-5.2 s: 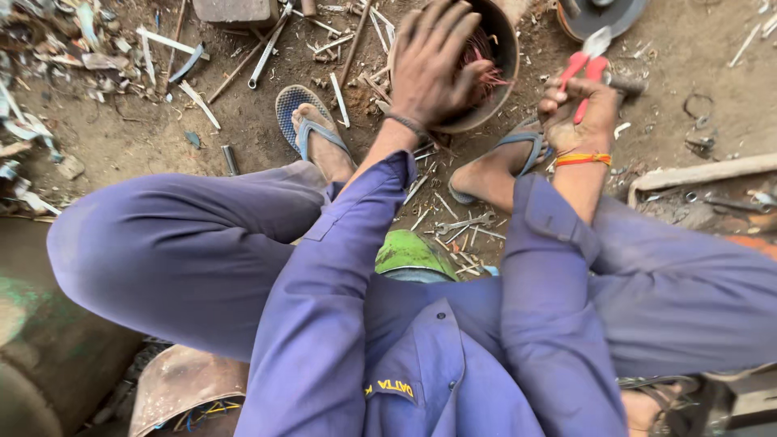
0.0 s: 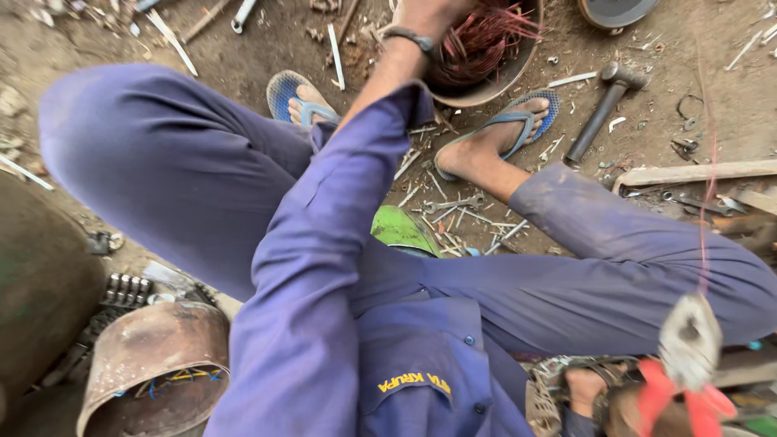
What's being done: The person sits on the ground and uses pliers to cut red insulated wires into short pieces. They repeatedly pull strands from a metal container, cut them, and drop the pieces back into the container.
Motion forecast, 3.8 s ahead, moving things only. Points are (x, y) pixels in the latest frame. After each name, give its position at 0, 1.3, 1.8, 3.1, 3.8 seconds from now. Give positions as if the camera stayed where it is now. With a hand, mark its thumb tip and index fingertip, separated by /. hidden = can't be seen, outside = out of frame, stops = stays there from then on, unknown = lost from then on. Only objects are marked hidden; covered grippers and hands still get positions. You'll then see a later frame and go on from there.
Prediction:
red-handled pliers: (686, 376) (492, 135) (569, 271) (472, 122) (487, 122)
bunch of red wire strands: (708, 206) hidden (469, 85) outside outside
cylindrical metal motor housing with wire windings: (476, 46) (490, 30) (468, 39) stops
left hand: outside/(514, 5) outside (511, 103)/(515, 150) outside outside/(455, 9)
right hand: (586, 351)/(568, 324) (508, 177)/(485, 180) (543, 317)/(530, 292) (488, 129)/(455, 150) (493, 155)/(475, 153)

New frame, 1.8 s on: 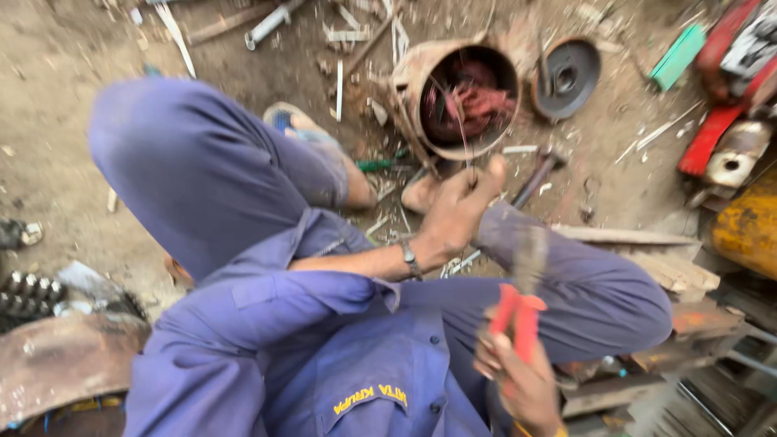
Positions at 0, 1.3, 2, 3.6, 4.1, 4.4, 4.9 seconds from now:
red-handled pliers: (522, 303) (455, 173) (471, 176) (455, 179) (475, 195) (470, 196) (427, 214)
bunch of red wire strands: (465, 146) (472, 11) (474, 13) hidden hidden hidden outside
left hand: (499, 168)/(491, 202) (465, 43)/(457, 56) (465, 77)/(458, 85) unknown
right hand: (501, 341)/(490, 320) (469, 182)/(437, 193) (475, 204)/(457, 199) (441, 190)/(435, 172) (465, 195)/(455, 183) (463, 194)/(455, 180) (423, 233)/(412, 215)

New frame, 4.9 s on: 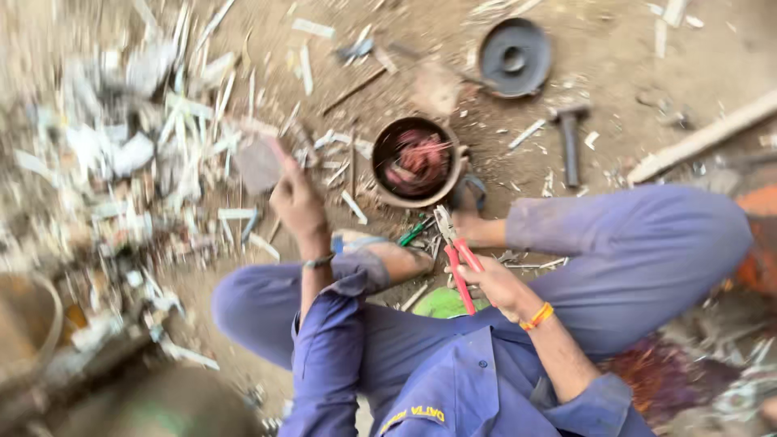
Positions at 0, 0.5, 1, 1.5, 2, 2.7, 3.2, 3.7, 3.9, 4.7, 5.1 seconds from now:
red-handled pliers: (455, 249) (438, 218) (438, 219) (451, 221) (442, 233) (444, 227) (437, 229) (430, 229) (433, 231) (437, 217) (430, 219)
bunch of red wire strands: (272, 143) (268, 145) (297, 155) (329, 158) (363, 154) (364, 148) (364, 147) (370, 148) (370, 148) (351, 156) (359, 151)
cylindrical metal motor housing with wire windings: (415, 160) (415, 160) (415, 160) (415, 160) (415, 160) (415, 160) (415, 160) (415, 160) (415, 160) (426, 153) (437, 152)
left hand: (285, 161)/(309, 186) (290, 167)/(315, 184) (311, 159)/(335, 183) (346, 153)/(364, 178) (374, 155)/(384, 177) (375, 149)/(387, 171) (374, 147)/(387, 168) (378, 146)/(393, 168) (379, 146)/(393, 168) (385, 148)/(373, 168) (396, 150)/(380, 161)
right hand: (458, 267)/(447, 256) (440, 225)/(433, 231) (438, 229)/(432, 237) (455, 241)/(450, 243) (452, 252)/(444, 256) (449, 242)/(442, 249) (442, 241)/(431, 246) (438, 236)/(428, 242) (443, 241)/(433, 246) (437, 234)/(436, 239) (433, 239)/(436, 240)

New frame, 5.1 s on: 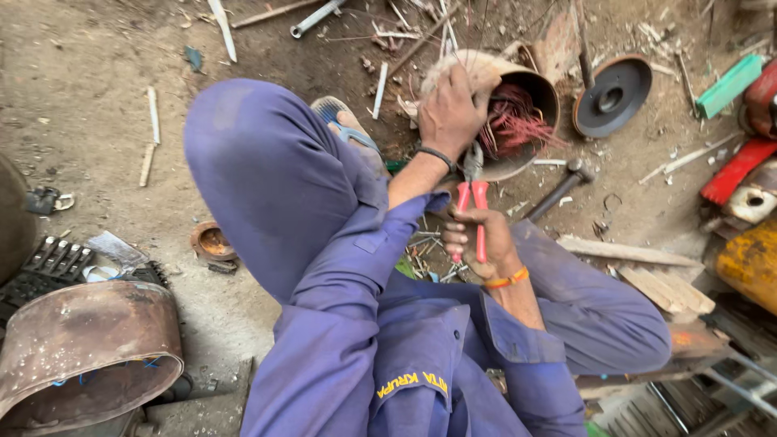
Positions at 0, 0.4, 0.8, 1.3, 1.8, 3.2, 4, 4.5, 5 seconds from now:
red-handled pliers: (472, 192) (511, 289) (607, 431) (523, 267) (495, 258) (498, 225) outside (513, 293) (472, 207)
bunch of red wire strands: (452, 42) (470, 31) (463, 37) (596, 131) outside (532, 28) (587, 124) (652, 75) (527, 7)
cylindrical metal motor housing with wire windings: (495, 114) (495, 112) (492, 110) (478, 105) stops
left hand: (487, 86)/(461, 78) (485, 74)/(461, 61) (499, 59)/(470, 46) (598, 181)/(587, 186) (509, 12)/(514, 57) (544, 36)/(530, 62) (603, 160)/(558, 158) (612, 148)/(596, 177) (515, 10)/(528, 52)
right hand: (460, 212)/(458, 213) (511, 339)/(501, 326) outside (489, 292)/(497, 274) (490, 279)/(468, 248) (483, 203)/(475, 213) outside (502, 324)/(483, 282) (474, 219)/(454, 211)

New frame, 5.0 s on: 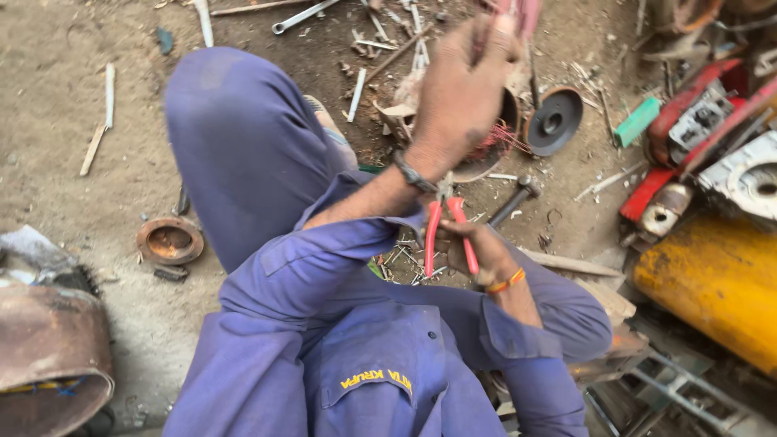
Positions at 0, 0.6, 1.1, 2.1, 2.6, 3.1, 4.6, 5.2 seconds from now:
red-handled pliers: (446, 209) (456, 207) (602, 383) (478, 262) (459, 214) (469, 235) (489, 259) (459, 240)
bunch of red wire strands: (516, 17) (514, 21) (523, 67) (493, 71) (471, 34) (487, 42) (524, 93) (476, 55)
left hand: (508, 18)/(512, 58) (508, 33)/(516, 72) (528, 84)/(521, 98) (498, 77)/(486, 94) (500, 1)/(499, 39) (509, 26)/(497, 31) (536, 115)/(528, 112) (488, 32)/(486, 61)
right hand: (448, 220)/(428, 213) (452, 206)/(442, 214) (578, 428)/(559, 400) (482, 290)/(454, 261) (459, 208)/(437, 214) (461, 187)/(431, 205) (482, 284)/(462, 263) (460, 250)/(445, 254)

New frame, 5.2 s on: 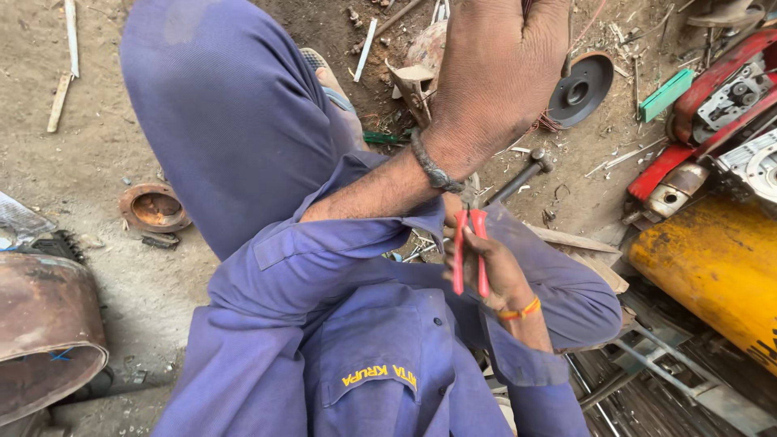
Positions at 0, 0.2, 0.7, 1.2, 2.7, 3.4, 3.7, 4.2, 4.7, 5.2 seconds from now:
red-handled pliers: (470, 221) (517, 284) (497, 243) (488, 234) (697, 372) (559, 352) (563, 343) (550, 340) (473, 199) (469, 209)
bunch of red wire strands: (529, 10) (538, 16) (590, 10) outside outside (562, 185) (591, 153) (558, 152) (665, 110) (669, 174)
left hand: outside/(540, 19) outside/(551, 26) (589, 26)/(570, 32) (581, 13)/(563, 21) (566, 63)/(539, 73) (527, 183)/(531, 180) (512, 166)/(525, 164) (521, 148)/(519, 151) (609, 147)/(596, 137) (602, 200)/(592, 184)
right hand: (471, 232)/(453, 234) (509, 301)/(494, 300) (488, 277)/(484, 265) (476, 278)/(477, 274) (591, 313)/(564, 279) (546, 369)/(541, 334) (556, 356)/(547, 319) (540, 353)/(532, 318) (482, 210)/(455, 188) (492, 167)/(464, 147)

